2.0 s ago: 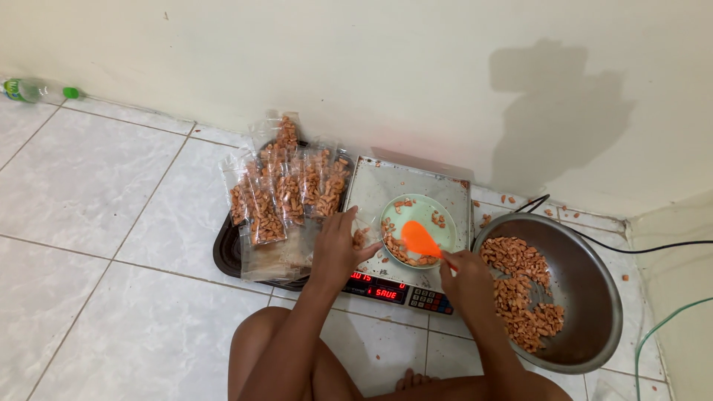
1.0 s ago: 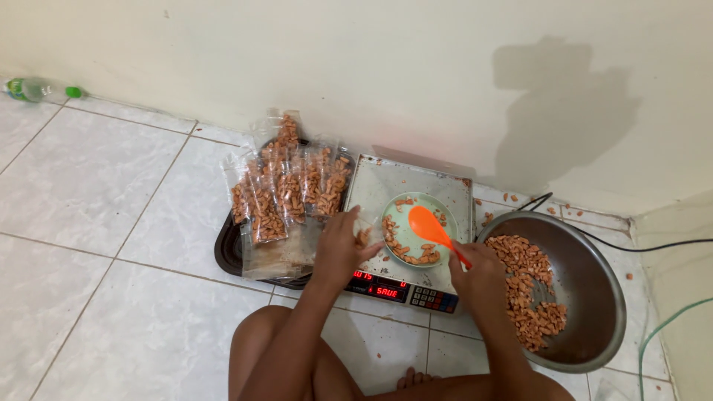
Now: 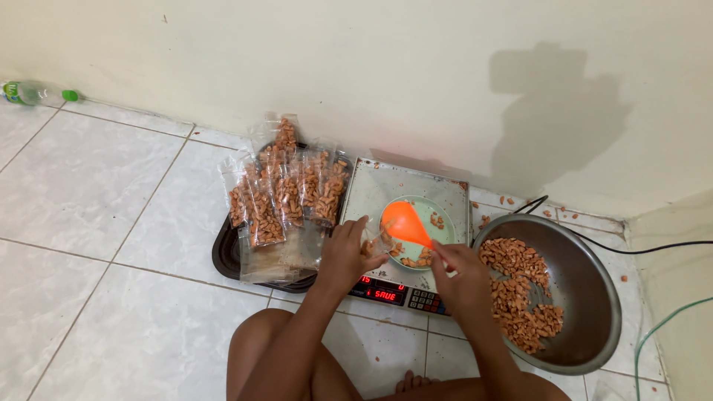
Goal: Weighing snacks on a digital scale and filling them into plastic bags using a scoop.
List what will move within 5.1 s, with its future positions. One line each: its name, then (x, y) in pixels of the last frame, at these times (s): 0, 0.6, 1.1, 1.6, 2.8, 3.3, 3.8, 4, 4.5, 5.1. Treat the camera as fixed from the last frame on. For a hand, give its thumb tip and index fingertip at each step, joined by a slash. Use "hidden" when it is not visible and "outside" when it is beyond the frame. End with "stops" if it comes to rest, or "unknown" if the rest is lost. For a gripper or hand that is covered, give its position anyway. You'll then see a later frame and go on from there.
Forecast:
orange plastic scoop: (409, 226) (406, 233) (415, 220) (409, 229) (404, 238) (415, 223) (394, 222) (428, 221) (421, 232) (427, 233)
clear plastic snack bag: (369, 244) (359, 237) (357, 236) (357, 236) (360, 236) (358, 237) (364, 237) (347, 223) (329, 218) (342, 225)
left hand: (392, 256)/(367, 218) (379, 248)/(353, 211) (377, 246)/(350, 210) (377, 247)/(352, 212) (379, 244)/(353, 210) (375, 245)/(353, 212) (383, 249)/(360, 212) (368, 230)/(335, 198) (352, 226)/(317, 194) (362, 232)/(331, 200)
right hand: (434, 254)/(432, 237) (428, 252)/(428, 242) (435, 242)/(433, 233) (436, 247)/(430, 239) (429, 254)/(425, 245) (437, 244)/(435, 235) (421, 251)/(418, 234) (448, 246)/(448, 233) (365, 238)/(359, 234) (440, 266)/(451, 257)

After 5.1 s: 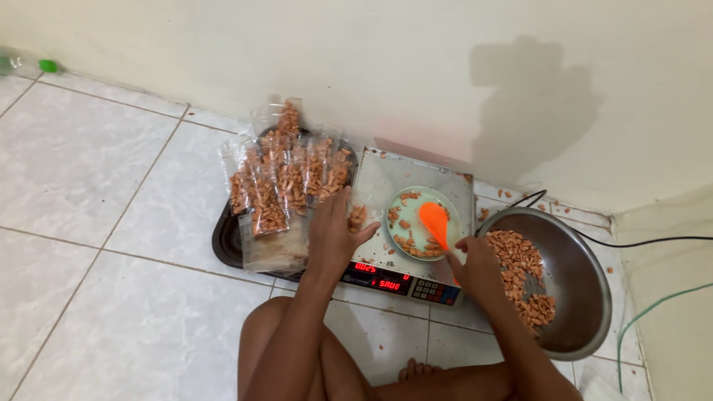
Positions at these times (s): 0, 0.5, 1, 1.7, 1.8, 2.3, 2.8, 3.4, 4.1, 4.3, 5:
orange plastic scoop: (436, 225) (462, 225) (432, 238) (429, 229) (431, 226) (429, 239) (430, 221) (432, 229) (424, 216) (419, 216) (416, 228)
clear plastic snack bag: (359, 215) (367, 223) (379, 233) (391, 239) (394, 238) (379, 228) (389, 236) (379, 225) (386, 232) (385, 231) (375, 227)
left hand: (378, 223)/(349, 189) (385, 232)/(361, 196) (397, 245)/(381, 206) (408, 251)/(390, 213) (409, 250)/(389, 212) (398, 238)/(374, 203) (404, 248)/(385, 209) (397, 236)/(372, 200) (401, 243)/(380, 207) (403, 241)/(380, 204) (393, 236)/(369, 201)
right hand: (447, 257)/(459, 249) (478, 250)/(478, 238) (456, 253)/(450, 243) (454, 253)/(452, 237) (455, 251)/(454, 238) (454, 254)/(451, 244) (456, 248)/(455, 232) (453, 249)/(452, 237) (453, 243)/(453, 228) (444, 244)/(443, 228) (442, 245)/(437, 233)

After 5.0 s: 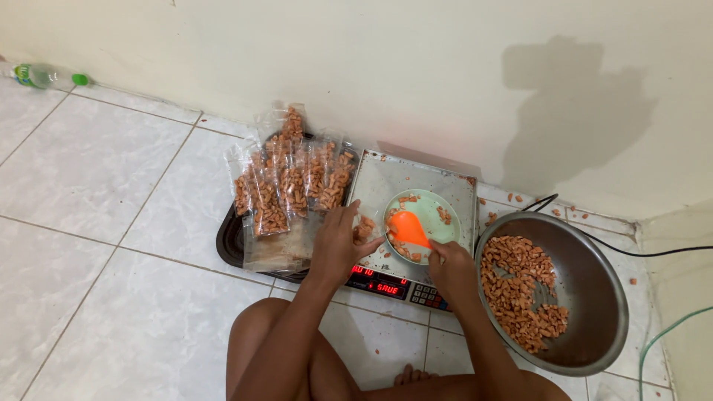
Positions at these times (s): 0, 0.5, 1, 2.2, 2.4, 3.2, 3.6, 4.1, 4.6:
orange plastic scoop: (410, 231) (406, 218) (465, 222) (415, 243) (435, 248) (448, 225) (441, 221) (430, 246) (428, 237)
clear plastic snack bag: (364, 228) (371, 232) (366, 228) (349, 217) (346, 215) (348, 218) (349, 219) (356, 226) (365, 237)
left hand: (383, 237)/(358, 203) (387, 244)/(366, 207) (384, 238)/(359, 204) (371, 222)/(339, 191) (367, 223)/(334, 190) (369, 227)/(337, 192) (370, 227)/(339, 193) (375, 235)/(349, 200) (381, 253)/(360, 211)
right hand: (436, 247)/(432, 235) (439, 249)/(432, 229) (485, 249)/(479, 235) (443, 261)/(438, 252) (463, 263)/(461, 253) (471, 245)/(470, 237) (464, 243)/(463, 238) (456, 264)/(453, 254) (456, 260)/(454, 249)

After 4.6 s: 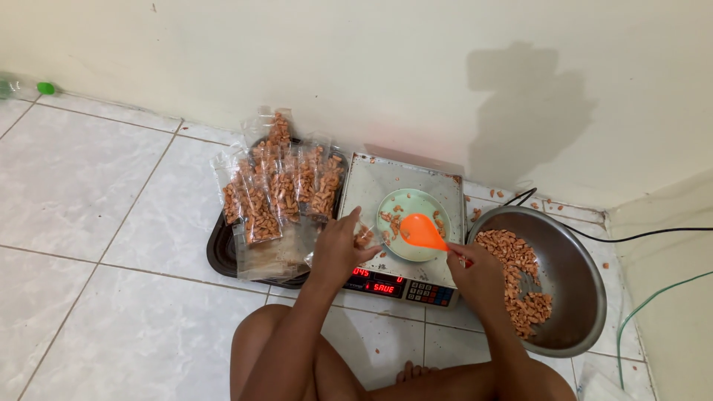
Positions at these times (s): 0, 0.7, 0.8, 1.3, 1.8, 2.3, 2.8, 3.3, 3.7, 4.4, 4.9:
orange plastic scoop: (424, 234) (467, 218) (484, 230) (482, 240) (459, 266) (464, 284) (503, 311) (468, 356) (459, 355) (460, 294) (478, 252)
clear plastic snack bag: (363, 236) (363, 227) (365, 231) (400, 246) (426, 246) (431, 310) (435, 314) (399, 351) (390, 349) (441, 296) (400, 261)
left hand: (380, 252)/(358, 211) (367, 221)/(345, 177) (371, 223)/(345, 166) (379, 198)/(380, 160) (403, 191)/(420, 160) (406, 266)/(436, 247) (454, 340)/(445, 281) (457, 354)/(465, 321) (451, 378)/(459, 321) (443, 301)/(448, 265) (412, 276)/(400, 226)
right hand: (453, 254)/(449, 244) (489, 254)/(496, 243) (508, 266)/(512, 254) (502, 275)/(508, 261) (476, 317)/(475, 293) (444, 325)/(435, 319) (551, 352)/(549, 330) (515, 371)/(506, 356) (496, 369)/(490, 359) (508, 318)/(501, 308) (529, 272)/(526, 264)

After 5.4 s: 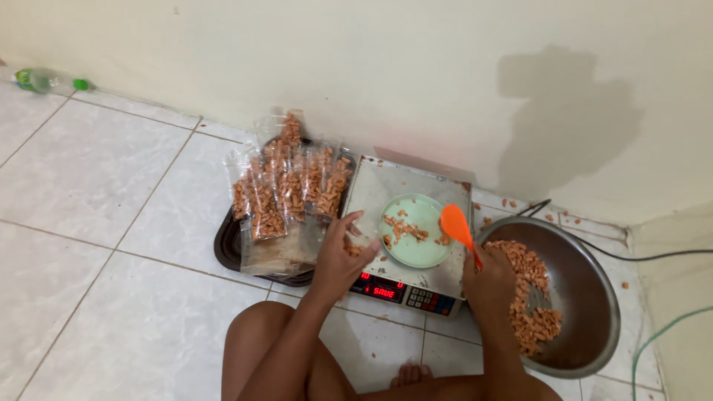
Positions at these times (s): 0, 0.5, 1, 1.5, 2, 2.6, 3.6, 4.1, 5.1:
orange plastic scoop: (458, 228) (445, 243) (408, 237) (438, 240) (422, 243) (413, 245) (427, 236) (435, 241) (409, 242)
clear plastic snack bag: (358, 244) (361, 257) (358, 250) (365, 271) (376, 257) (382, 253) (375, 254) (374, 250) (381, 252)
left hand: (380, 245)/(360, 216) (381, 249)/(359, 219) (382, 247)/(363, 219) (383, 242)/(362, 220) (393, 260)/(370, 233) (397, 264)/(377, 229) (391, 266)/(373, 230) (390, 258)/(368, 227) (393, 264)/(371, 228)
right hand: (470, 253)/(473, 242) (460, 266)/(460, 252) (436, 250)/(426, 246) (456, 265)/(456, 251) (448, 264)/(445, 252) (441, 276)/(439, 258) (453, 262)/(454, 253) (457, 265)/(457, 252) (436, 272)/(435, 255)

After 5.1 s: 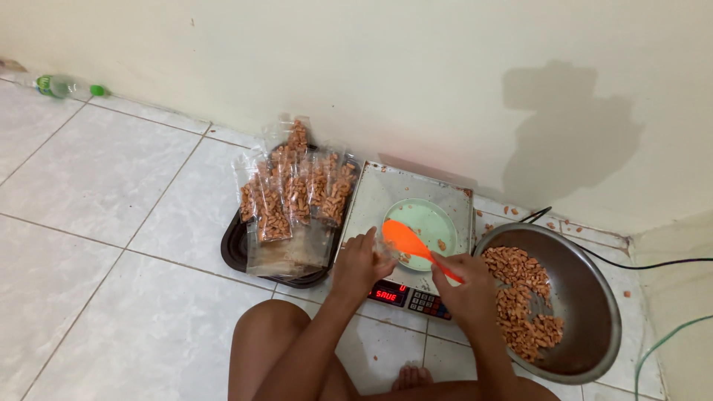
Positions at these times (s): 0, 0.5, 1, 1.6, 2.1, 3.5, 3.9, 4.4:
orange plastic scoop: (409, 242) (417, 223) (417, 237) (421, 229) (426, 237) (416, 244) (412, 240) (402, 239)
clear plastic snack bag: (382, 253) (368, 253) (366, 258) (378, 254) (371, 254) (362, 248) (362, 254) (377, 252)
left hand: (394, 265)/(372, 230) (384, 257)/(361, 226) (382, 262)/(359, 230) (389, 262)/(369, 228) (388, 262)/(364, 230) (379, 253)/(355, 222) (379, 262)/(356, 229) (389, 264)/(366, 227)
right hand: (435, 271)/(434, 255) (435, 248)/(432, 236) (440, 257)/(440, 249) (445, 266)/(447, 247) (448, 259)/(446, 248) (440, 265)/(435, 253) (438, 260)/(437, 251) (430, 273)/(426, 256)

